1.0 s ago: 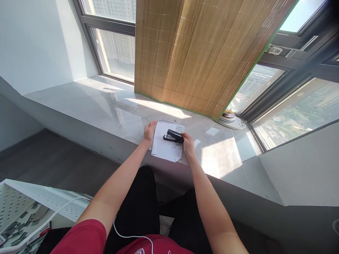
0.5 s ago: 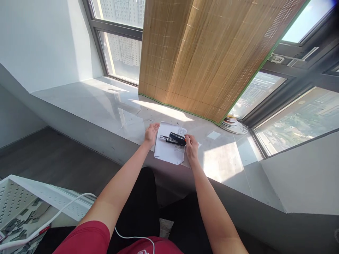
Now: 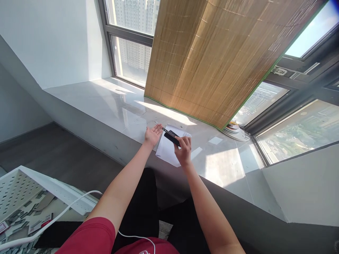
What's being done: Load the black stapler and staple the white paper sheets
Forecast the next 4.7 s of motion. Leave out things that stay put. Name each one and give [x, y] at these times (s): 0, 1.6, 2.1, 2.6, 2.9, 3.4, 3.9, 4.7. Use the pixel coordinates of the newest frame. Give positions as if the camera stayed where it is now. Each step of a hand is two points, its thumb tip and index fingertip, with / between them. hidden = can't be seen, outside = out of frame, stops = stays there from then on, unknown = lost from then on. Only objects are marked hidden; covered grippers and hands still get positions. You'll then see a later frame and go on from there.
black stapler: [173, 138] [174, 147] [174, 147] [174, 147] [174, 147] hidden hidden hidden
left hand: [147, 126]/[158, 123] [154, 127]/[154, 132] [159, 126]/[164, 133] [151, 143]/[151, 154] [131, 175]/[130, 193] outside [14, 252]/[16, 243] [26, 253]/[22, 247]
right hand: [177, 142]/[174, 139] [179, 125]/[181, 129] unknown

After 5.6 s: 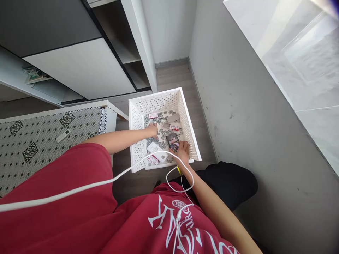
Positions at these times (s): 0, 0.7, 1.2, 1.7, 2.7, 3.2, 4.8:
small red and white staple box: [153, 116] [153, 116] [153, 116] [155, 116] [166, 114] stops
right hand: [172, 148]/[178, 144] [172, 147]/[177, 142] [185, 170]/[184, 173] [186, 166]/[187, 170] stops

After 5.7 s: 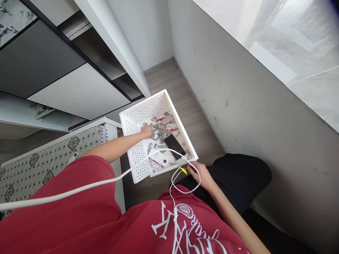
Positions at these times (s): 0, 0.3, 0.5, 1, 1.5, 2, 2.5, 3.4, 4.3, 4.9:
silver strip of staples: hidden hidden hidden hidden hidden hidden hidden [162, 128] [163, 138] [169, 139]

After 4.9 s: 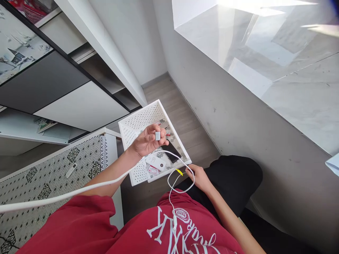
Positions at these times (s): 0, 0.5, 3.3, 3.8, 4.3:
silver strip of staples: [158, 136] [162, 135] hidden outside hidden
left hand: [156, 137]/[156, 134] [163, 136]/[159, 132] unknown
right hand: [186, 170]/[188, 175] [188, 171]/[190, 177] [196, 181]/[193, 181] outside outside

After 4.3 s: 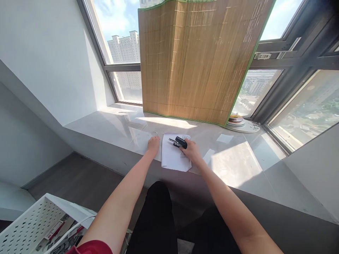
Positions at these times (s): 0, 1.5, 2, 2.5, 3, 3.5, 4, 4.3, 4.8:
black stapler: [180, 143] [194, 136] [193, 136] [193, 135] stops
silver strip of staples: hidden hidden hidden hidden [165, 133] [182, 128] [182, 133] stops
left hand: [157, 141]/[160, 142] [163, 135]/[165, 135] [163, 134]/[167, 133] [164, 134]/[167, 133] [163, 134]/[165, 132] [184, 129]/[185, 128] [187, 134]/[187, 134] stops
right hand: [181, 147]/[183, 145] [193, 138]/[195, 138] [192, 138]/[194, 138] [191, 138]/[195, 138] [192, 138]/[194, 137] [193, 135]/[195, 133] stops

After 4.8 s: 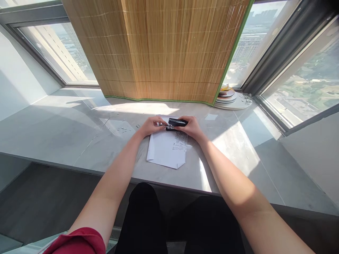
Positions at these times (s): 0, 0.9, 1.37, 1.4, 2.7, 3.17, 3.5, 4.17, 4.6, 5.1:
black stapler: [177, 124] [174, 127] [185, 115] [185, 115] [176, 123] stops
white paper sheets: [167, 144] [167, 144] [179, 148] stops
left hand: [166, 127]/[167, 124] [168, 131]/[166, 122] [174, 135]/[175, 129] [175, 136]/[176, 129] [165, 128]/[167, 123] [161, 124]/[167, 123] [154, 117]/[156, 117] [148, 122]/[152, 118] [161, 122]/[165, 121] [158, 115]/[162, 118]
right hand: [174, 127]/[176, 123] [171, 132]/[171, 126] [182, 116]/[184, 112] [181, 116]/[184, 112] [176, 116]/[177, 119] [187, 114]/[186, 119] [187, 115]/[185, 120] [189, 114]/[187, 118] [187, 123]/[187, 123] [187, 123]/[186, 124]

